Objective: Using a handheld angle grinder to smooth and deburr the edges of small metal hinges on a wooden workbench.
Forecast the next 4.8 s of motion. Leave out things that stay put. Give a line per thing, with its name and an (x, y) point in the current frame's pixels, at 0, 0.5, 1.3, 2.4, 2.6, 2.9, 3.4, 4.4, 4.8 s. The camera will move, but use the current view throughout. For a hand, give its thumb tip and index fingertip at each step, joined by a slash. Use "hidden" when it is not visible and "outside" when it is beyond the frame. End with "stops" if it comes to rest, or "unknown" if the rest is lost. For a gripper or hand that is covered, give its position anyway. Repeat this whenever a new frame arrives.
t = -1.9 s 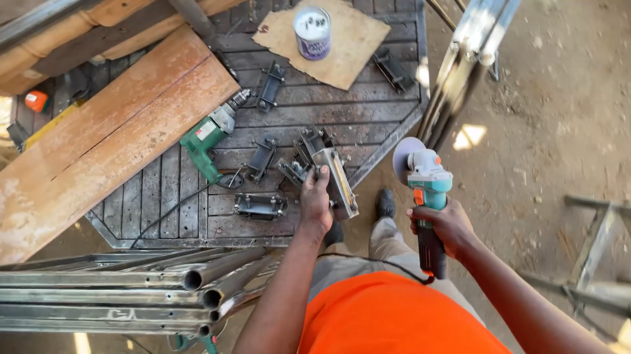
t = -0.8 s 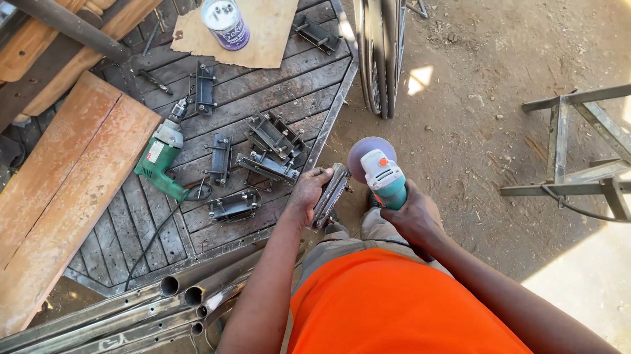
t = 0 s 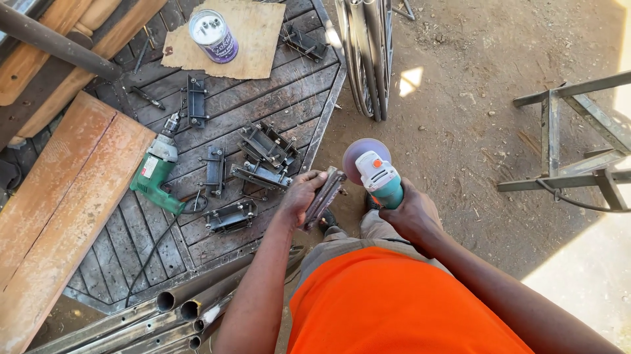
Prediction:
teal and white angle grinder: (380, 181) (381, 174) (378, 170) (371, 173) (371, 173) (369, 179) (373, 178) (374, 191) (366, 201)
steel hinge with bolts: (324, 198) (319, 187) (324, 165) (326, 175) (327, 176) (324, 178) (330, 177) (333, 170) (332, 164)
left hand: (330, 173)/(332, 178) (326, 166)/(329, 168) (325, 174)/(331, 157) (324, 185)/(316, 150) (326, 188)/(318, 153) (324, 189)/(317, 154) (326, 184)/(321, 157) (305, 151)/(314, 147) (286, 139)/(315, 138)
right hand: (378, 212)/(391, 193) (380, 210)/(385, 193) (378, 208)/(384, 190) (372, 207)/(388, 188) (372, 207)/(387, 189) (372, 209)/(387, 191) (373, 210)/(390, 191) (375, 226)/(388, 204) (371, 236)/(379, 212)

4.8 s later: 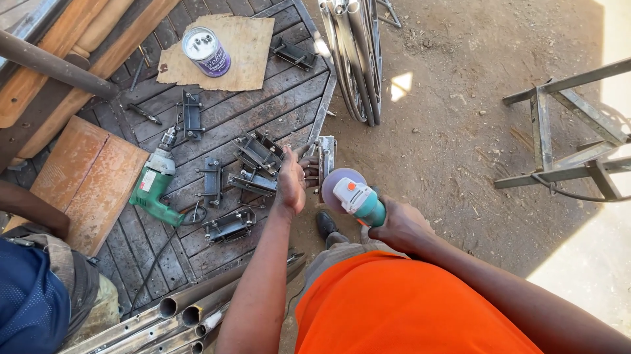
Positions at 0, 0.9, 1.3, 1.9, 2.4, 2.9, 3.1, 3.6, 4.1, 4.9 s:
teal and white angle grinder: (361, 201) (363, 201) (359, 202) (359, 200) (369, 185) (379, 180) (371, 186) (369, 182) (368, 172) (386, 164)
steel hinge with bolts: (326, 167) (309, 156) (312, 158) (310, 156) (311, 162) (302, 160) (302, 159) (310, 163) (322, 175) (326, 192)
left hand: (280, 145)/(309, 143) (308, 154)/(294, 148) (314, 159)/(300, 153) (312, 158)/(296, 152) (303, 165)/(290, 158) (296, 162)/(285, 151) (292, 157)/(284, 146) (296, 157)/(295, 145) (311, 165)/(313, 152) (318, 181)/(326, 169)
right hand: (368, 235)/(375, 211) (369, 236)/(380, 213) (366, 237)/(375, 212) (367, 234)/(375, 211) (372, 221)/(386, 199) (383, 215)/(391, 197) (379, 225)/(380, 209) (377, 217)/(380, 195) (376, 208)/(381, 187) (385, 197)/(399, 179)

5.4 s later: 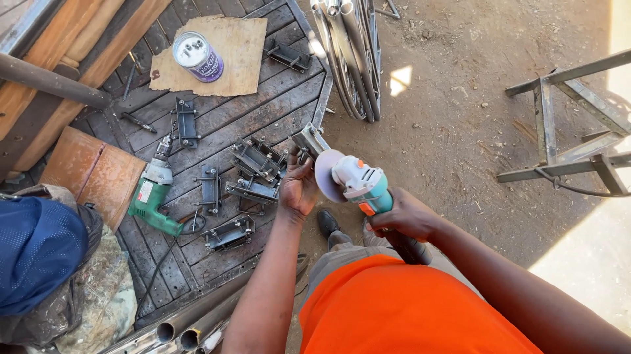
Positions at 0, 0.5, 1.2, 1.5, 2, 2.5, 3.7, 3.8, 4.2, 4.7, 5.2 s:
teal and white angle grinder: (367, 187) (363, 183) (380, 169) (373, 170) (373, 169) (375, 163) (375, 168) (376, 171) (375, 180) stops
steel hinge with bolts: (314, 147) (319, 144) (318, 167) (329, 170) (337, 176) (342, 183) (342, 179) (340, 176) (335, 169) (333, 170) (325, 166)
left hand: (309, 162)/(300, 148) (317, 164)/(303, 146) (315, 164)/(305, 148) (328, 166)/(318, 151) (338, 172)/(329, 158) (344, 178)/(335, 162) (341, 174)/(332, 160) (341, 171)/(331, 157) (333, 165)/(322, 153) (330, 165)/(318, 152) (322, 162)/(309, 152)
right hand: (370, 228)/(370, 216) (363, 226)/(364, 213) (379, 205)/(385, 191) (371, 204)/(386, 187) (371, 203)/(386, 186) (374, 197)/(389, 183) (372, 200)/(389, 185) (374, 202)/(390, 187) (377, 213)/(391, 195) stops

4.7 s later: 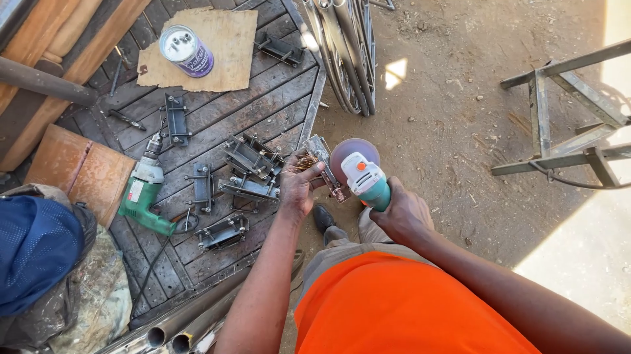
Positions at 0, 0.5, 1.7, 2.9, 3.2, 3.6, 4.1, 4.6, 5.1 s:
teal and white angle grinder: (367, 180) (368, 182) (368, 193) (359, 206) (368, 204) (378, 191) (374, 193) (371, 190) (368, 189)
steel hinge with bolts: (326, 168) (319, 164) (303, 153) (300, 151) (295, 149) (299, 154) (234, 151) (176, 128) (176, 128)
left hand: (323, 164)/(311, 150) (316, 160)/(303, 150) (300, 154)/(282, 147) (287, 153)/(271, 151) (277, 151)/(267, 146) (281, 158)/(276, 149) (221, 145)/(213, 149) (253, 155)/(231, 154) (254, 156)/(224, 158)
right hand: (371, 212)/(385, 193) (371, 216)/(385, 197) (370, 229)/(383, 206) (374, 239)/(374, 214) (380, 241)/(382, 221) (381, 233)/(385, 217) (378, 232)/(381, 216) (376, 227)/(381, 213) (370, 228)/(376, 213)

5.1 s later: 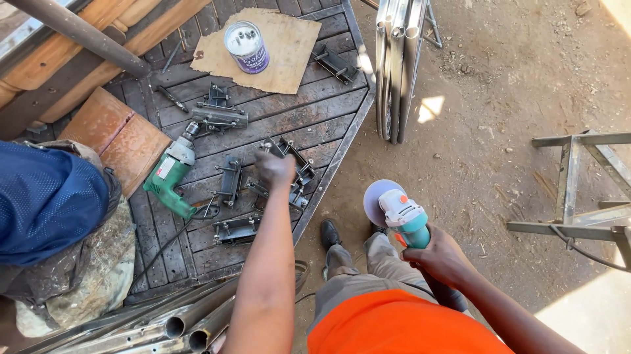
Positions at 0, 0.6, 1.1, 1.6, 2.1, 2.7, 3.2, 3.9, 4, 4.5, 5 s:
teal and white angle grinder: (407, 218) (396, 208) (399, 206) (402, 214) (405, 211) (411, 221) (404, 217) (384, 223) (382, 222) (390, 215) (400, 209)
steel hinge with bolts: (298, 158) (298, 158) (302, 162) (308, 161) (315, 171) (322, 174) (335, 204) (348, 211) (347, 214) (348, 215) (363, 238)
left hand: (290, 158)/(260, 154) (293, 167)/(287, 150) (298, 179)/(304, 174) (305, 169)/(308, 173) (303, 185)/(313, 175) (316, 178)/(315, 174) (323, 187)/(329, 187) (305, 192)/(339, 192) (305, 189)/(342, 191) (305, 191)/(341, 192) (328, 192)/(357, 206)
right hand: (402, 258)/(409, 244) (389, 249)/(397, 236) (387, 248)/(394, 241) (390, 254)/(397, 250) (396, 254)/(400, 247) (401, 263)/(407, 257) (401, 258)/(413, 244) (385, 261)/(400, 237) (383, 261)/(399, 236) (389, 254)/(403, 229) (393, 245)/(413, 226)

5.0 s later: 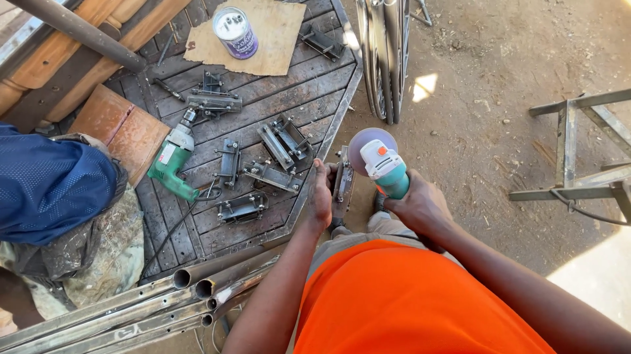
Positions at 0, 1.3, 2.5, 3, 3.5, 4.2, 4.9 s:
teal and white angle grinder: (385, 168) (375, 200) (375, 203) (373, 200) (382, 193) (390, 185) (396, 187)
steel hinge with bolts: (343, 183) (338, 157) (320, 146) (329, 148) (328, 153) (335, 165) (342, 172)
left hand: (315, 157)/(345, 170) (285, 151)/(334, 155) (321, 138)/(315, 145) (336, 144)/(325, 147) (334, 148)/(325, 152) (327, 160)/(323, 156) (322, 156)/(337, 151)
right hand: (381, 202)/(400, 184) (384, 240)/(384, 223) (378, 240)/(387, 215) (375, 236)/(389, 211) (382, 229)/(398, 210) (389, 223)/(404, 204) (392, 226)/(409, 207)

